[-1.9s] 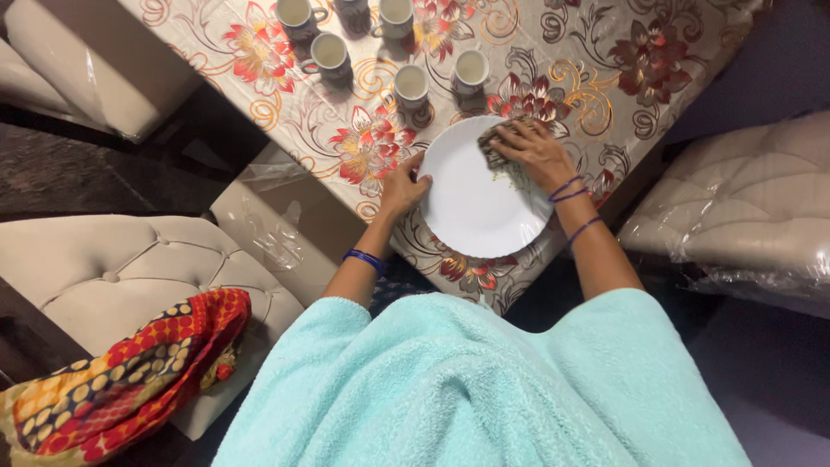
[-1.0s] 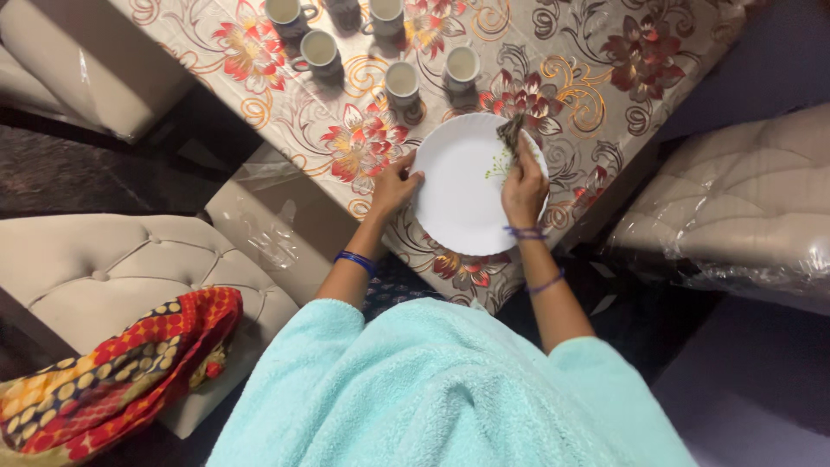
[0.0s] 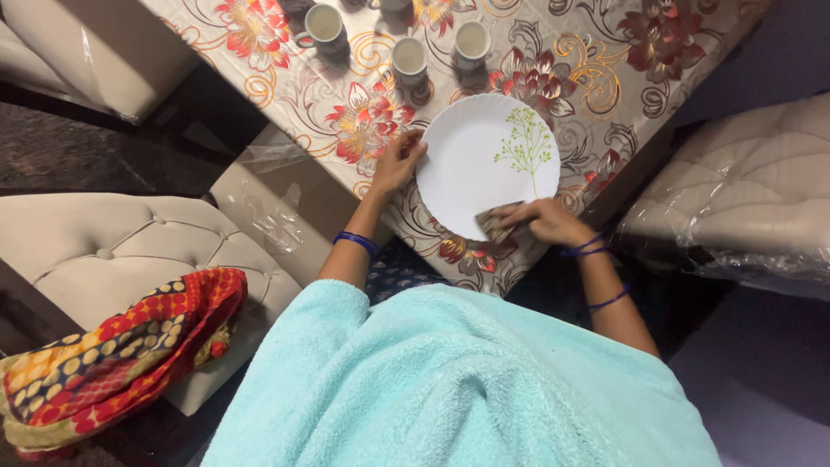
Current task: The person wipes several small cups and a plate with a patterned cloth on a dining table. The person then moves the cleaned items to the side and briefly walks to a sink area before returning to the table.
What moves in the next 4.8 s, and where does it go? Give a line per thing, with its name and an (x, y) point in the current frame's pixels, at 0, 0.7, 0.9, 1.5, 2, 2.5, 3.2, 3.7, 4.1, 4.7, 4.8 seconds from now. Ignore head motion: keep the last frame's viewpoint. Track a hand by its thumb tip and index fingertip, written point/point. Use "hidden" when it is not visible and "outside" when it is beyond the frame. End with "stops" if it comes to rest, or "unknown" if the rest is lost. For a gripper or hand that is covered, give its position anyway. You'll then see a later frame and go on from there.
small dark patterned cloth: (498, 222) (455, 148) (466, 202) (507, 127) (455, 189) (511, 135) (495, 126) (438, 172) (442, 181) (472, 206) (446, 213)
right hand: (537, 229)/(498, 219) (467, 183)/(440, 151) (491, 228)/(451, 206) (513, 162)/(498, 120) (464, 211)/(441, 193) (532, 156)/(507, 132) (506, 157)/(502, 129) (443, 197)/(430, 172) (456, 193)/(431, 176) (478, 242)/(479, 201) (460, 243)/(452, 206)

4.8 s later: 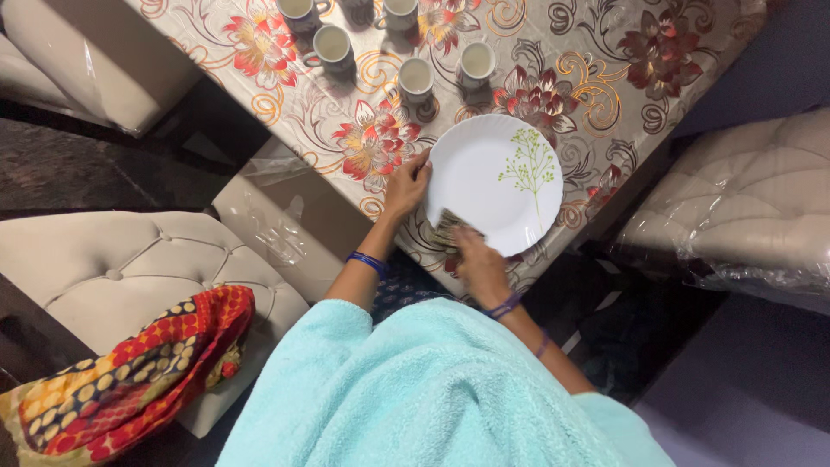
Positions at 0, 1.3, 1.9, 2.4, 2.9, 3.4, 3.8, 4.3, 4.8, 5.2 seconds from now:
white plate with green sprig design: (493, 185) (495, 192) (502, 184) (530, 161) (581, 115) (588, 94) stops
small dark patterned cloth: (455, 230) (528, 220) (420, 192) (474, 169) (506, 144) (350, 124) (298, 74) (306, 68) stops
small white cup: (399, 10) (399, 10) (399, 10) (399, 10) (399, 10) (399, 10) (399, 10) (399, 10) outside outside
left hand: (427, 164)/(426, 150) (499, 206)/(482, 171) (432, 195)/(421, 190) (482, 180)/(463, 164) (502, 161)/(500, 125) (362, 131)/(338, 120) (306, 91)/(284, 73) (316, 84)/(283, 53) stops
right hand: (469, 260)/(461, 223) (559, 241)/(545, 216) (555, 231)/(569, 223) (563, 204)/(580, 192) (609, 157)/(630, 153) (505, 146)/(525, 125) (404, 87)/(442, 30) (392, 85)/(430, 24) (399, 10)/outside outside

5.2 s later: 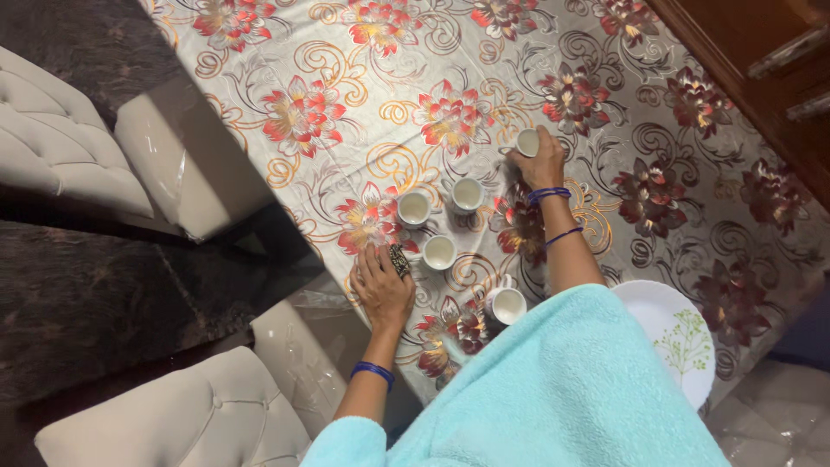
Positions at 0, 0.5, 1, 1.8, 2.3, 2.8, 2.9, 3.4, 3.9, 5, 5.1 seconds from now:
small white cup: (414, 209) (414, 209) (414, 209) (417, 205) (382, 178) (367, 179) stops
small white cup: (467, 196) (465, 192) (402, 84) (386, 92) stops
small white cup: (527, 144) (535, 145) (535, 145) (535, 145) (535, 145) (535, 145) (535, 145) (524, 125) (470, 33) hidden hidden
right hand: (510, 153)/(539, 125) (445, 207)/(460, 170) (391, 101)/(403, 65) (422, 232)/(409, 182) (378, 194)/(380, 154) (394, 192)/(398, 131) (444, 169)/(451, 110) (501, 143)/(531, 111) (456, 57)/(480, 17) (503, 236)/(516, 212) (496, 289)/(513, 256)

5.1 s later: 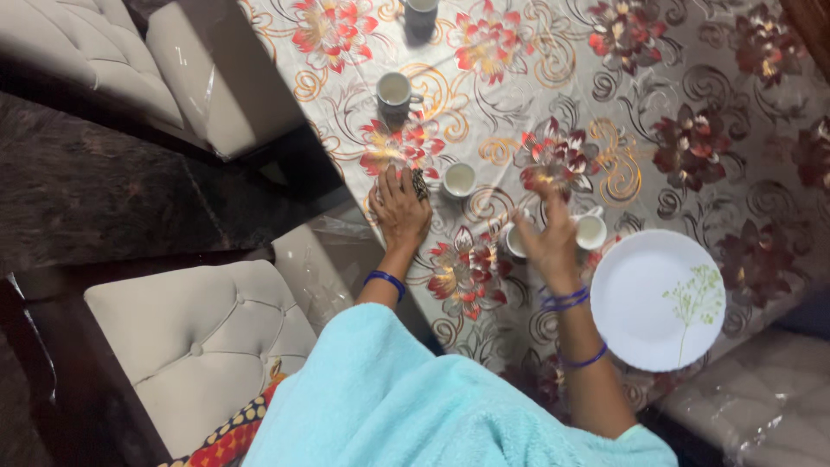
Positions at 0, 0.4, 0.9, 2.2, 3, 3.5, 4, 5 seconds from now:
white plate with green sprig design: (658, 300) (658, 300) (658, 300) (672, 223) (612, 143) (649, 132) stops
small white cup: (519, 241) (517, 244) (511, 247) (517, 248) (517, 248) (517, 248) (517, 248) (538, 264)
small white cup: (589, 232) (589, 232) (589, 232) (589, 232) (589, 232) (584, 237) (653, 279) (674, 271)
right hand: (514, 212)/(537, 180) (496, 268)/(553, 242) (495, 260)/(550, 232) (643, 264)/(689, 279) (609, 209)/(642, 210) (550, 238)/(602, 223) (618, 268)/(667, 276) (511, 261)/(553, 251)

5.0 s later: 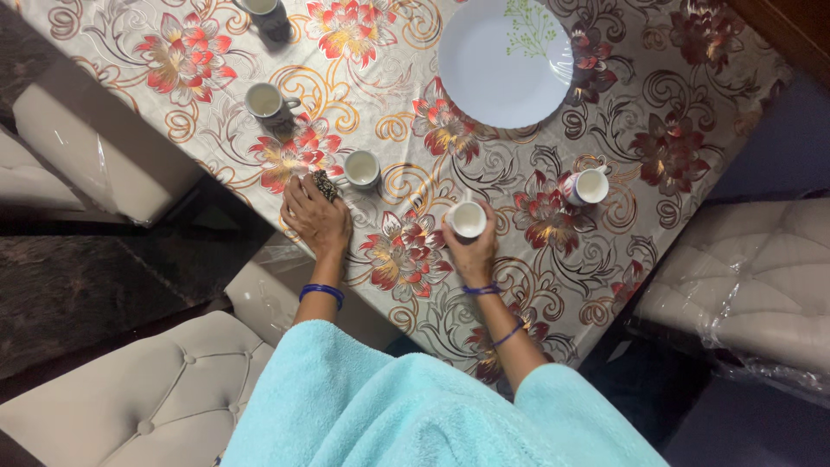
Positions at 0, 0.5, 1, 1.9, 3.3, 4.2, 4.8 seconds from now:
small dark patterned cloth: (324, 185) (331, 183) (331, 175) (546, 342) outside outside outside
left hand: (336, 199)/(307, 175) (339, 193)/(313, 171) (342, 191)/(315, 164) (560, 352)/(552, 325) outside outside outside
right hand: (444, 226)/(482, 201) (405, 233)/(427, 196) (374, 194)/(404, 145) (657, 439)/(667, 432) outside outside outside

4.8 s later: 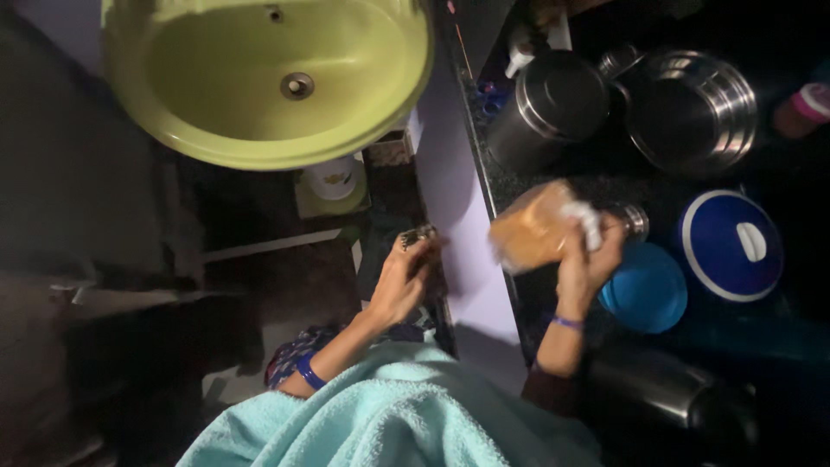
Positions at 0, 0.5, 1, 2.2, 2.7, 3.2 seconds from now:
small dark patterned cloth: (416, 239) (316, 279) (62, 369) outside outside outside
bread in clear plastic bag: (542, 226) (368, 308) (128, 374) outside outside outside
left hand: (428, 267)/(444, 242) (381, 360)/(340, 271) (162, 403)/(82, 358) outside outside outside
right hand: (573, 218)/(592, 217) (374, 301)/(381, 282) (123, 374)/(116, 344) outside outside outside

